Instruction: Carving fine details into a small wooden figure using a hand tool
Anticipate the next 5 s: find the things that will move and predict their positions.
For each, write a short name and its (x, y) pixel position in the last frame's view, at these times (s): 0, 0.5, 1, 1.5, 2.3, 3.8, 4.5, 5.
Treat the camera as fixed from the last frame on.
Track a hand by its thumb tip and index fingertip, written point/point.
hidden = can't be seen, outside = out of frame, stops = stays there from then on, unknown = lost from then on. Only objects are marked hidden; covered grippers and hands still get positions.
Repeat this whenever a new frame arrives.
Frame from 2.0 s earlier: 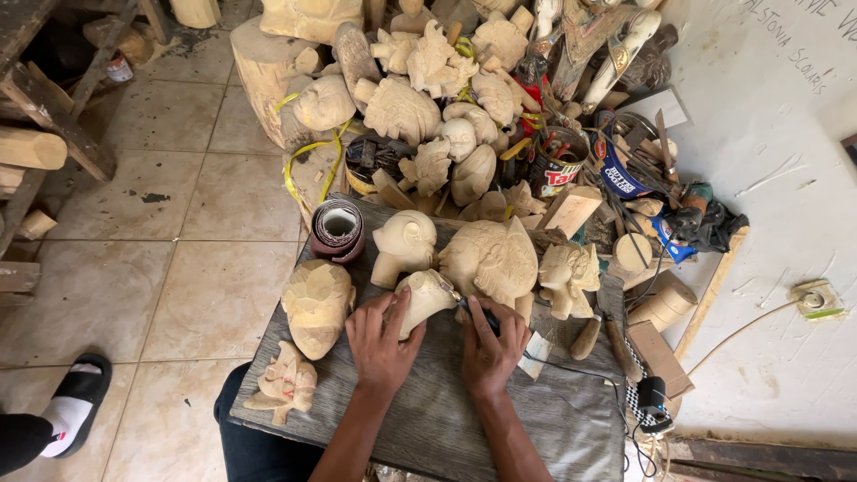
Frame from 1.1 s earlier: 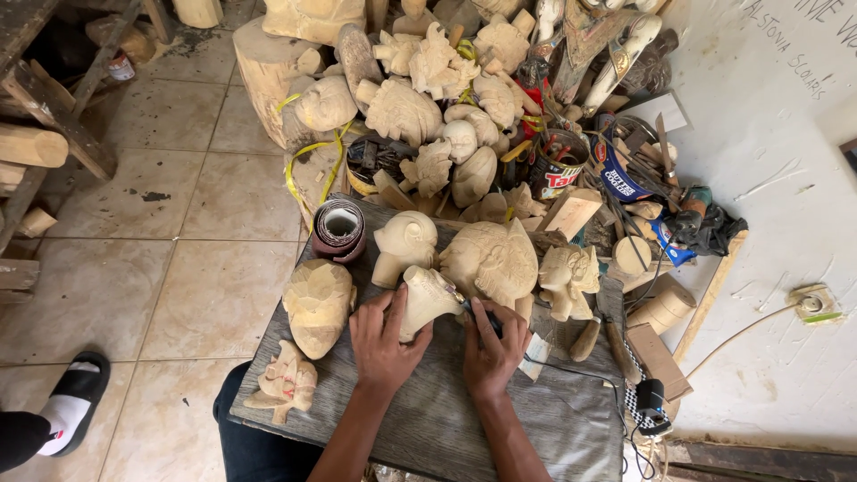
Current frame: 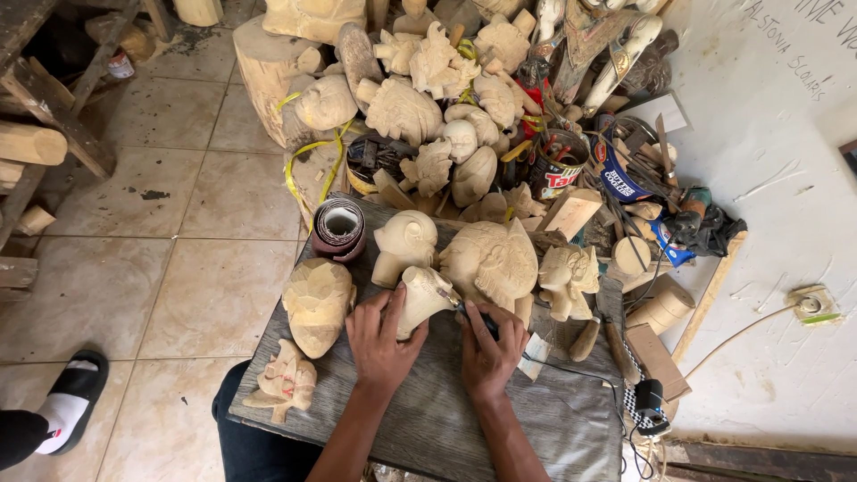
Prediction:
carved wooden torso figure: (423, 297) (423, 296) (421, 296) (421, 295) (427, 298) (431, 303) (439, 315) (434, 308)
left hand: (425, 316)/(402, 291) (424, 316)/(400, 291) (424, 316)/(398, 289) (423, 315)/(398, 289) (429, 318)/(408, 290) (426, 321)/(413, 292) (438, 340)/(421, 299) (436, 331)/(412, 298)
right hand: (463, 315)/(470, 302) (465, 315)/(470, 303) (464, 316)/(469, 304) (461, 316)/(468, 305) (463, 314)/(472, 303) (468, 314)/(475, 302) (478, 315)/(486, 308) (483, 314)/(486, 305)

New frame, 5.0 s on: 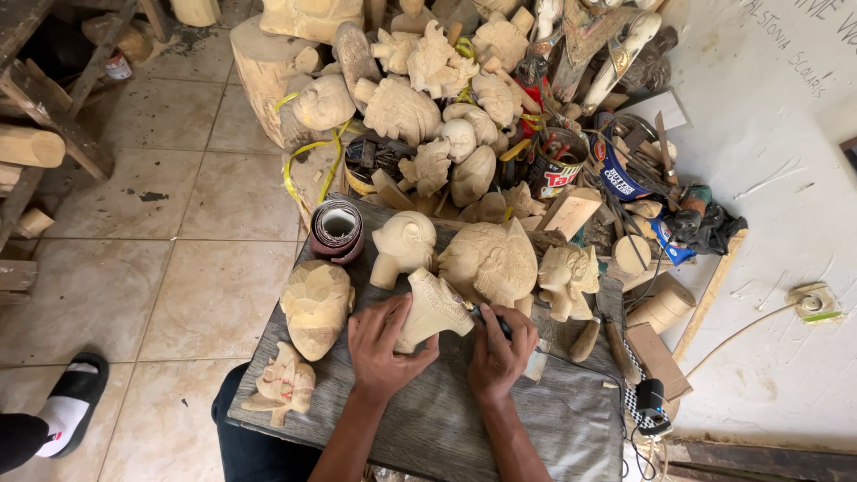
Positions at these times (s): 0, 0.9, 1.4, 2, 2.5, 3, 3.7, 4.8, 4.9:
left hand: (434, 332)/(410, 299) (432, 333)/(403, 295) (429, 333)/(401, 295) (427, 334)/(405, 295) (419, 335)/(406, 293) (414, 333)/(420, 307) (435, 337)/(411, 296) (428, 336)/(415, 326) (429, 340)/(421, 298)
right hand: (481, 315)/(485, 305) (480, 315)/(483, 307) (480, 317)/(482, 308) (477, 317)/(482, 309) (475, 316)/(481, 308) (472, 316)/(478, 307) (472, 317)/(475, 308) (464, 316)/(471, 305) (463, 318)/(469, 309)

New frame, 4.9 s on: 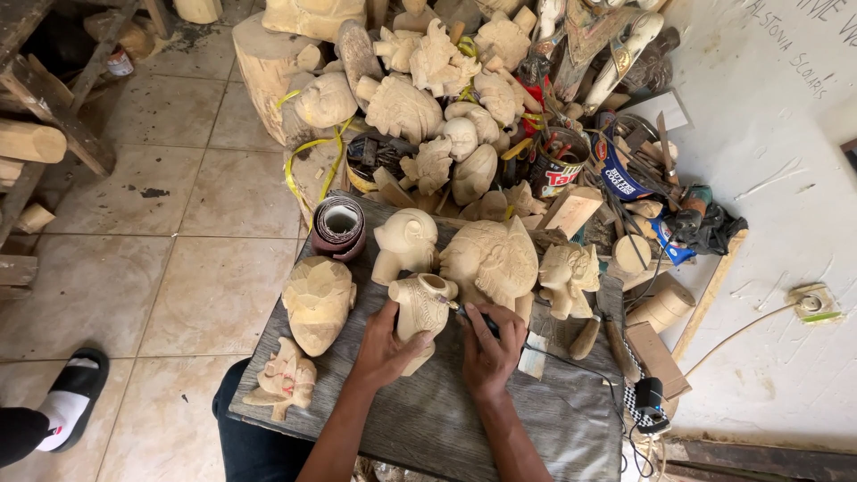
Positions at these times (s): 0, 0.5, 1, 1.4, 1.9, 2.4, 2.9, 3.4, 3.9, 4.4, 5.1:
left hand: (430, 336)/(422, 295) (434, 335)/(402, 275) (436, 335)/(403, 276) (437, 335)/(406, 275) (438, 335)/(408, 275) (437, 335)/(406, 274) stops

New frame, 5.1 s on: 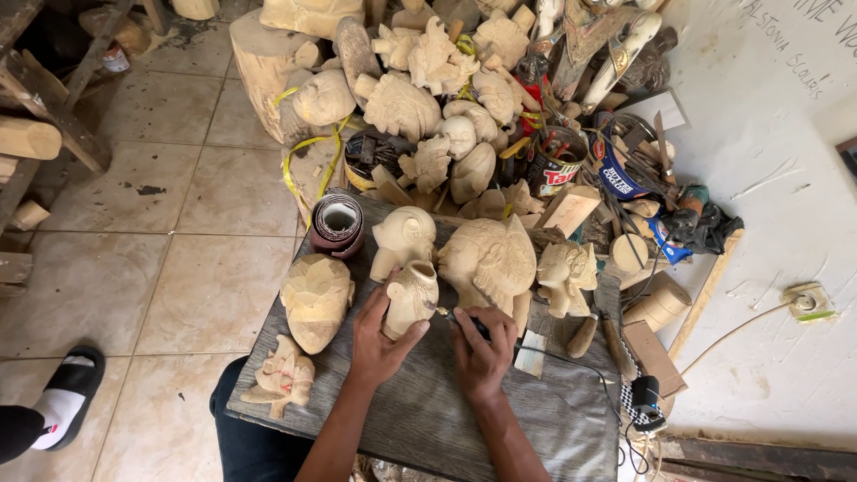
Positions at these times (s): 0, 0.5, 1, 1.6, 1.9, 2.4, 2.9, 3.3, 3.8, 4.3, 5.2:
left hand: (427, 322)/(400, 272) (427, 322)/(393, 269) (427, 322)/(393, 269) (427, 321)/(393, 267) (427, 321)/(393, 268) (428, 322)/(396, 269) (427, 324)/(413, 290) (426, 332)/(421, 295) (416, 328)/(419, 294) (426, 330)/(421, 306) (424, 324)/(408, 289)

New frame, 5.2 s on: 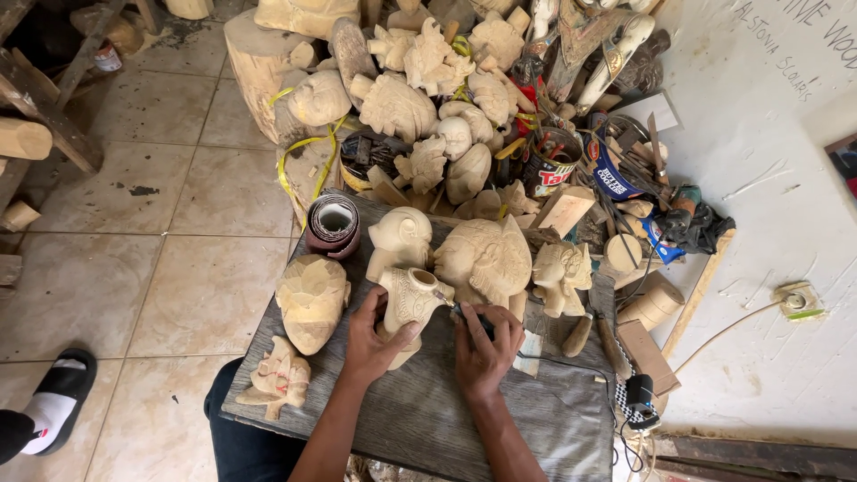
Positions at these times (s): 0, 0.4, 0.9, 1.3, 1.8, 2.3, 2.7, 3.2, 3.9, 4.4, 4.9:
left hand: (419, 325)/(403, 290) (420, 326)/(403, 291) (419, 326)/(403, 293) (418, 327)/(403, 291) (424, 331)/(404, 292) (415, 330)/(388, 291) (410, 316)/(389, 283) (410, 315)/(393, 280) (414, 317)/(396, 282) (404, 312)/(398, 280) (400, 311)/(395, 280)

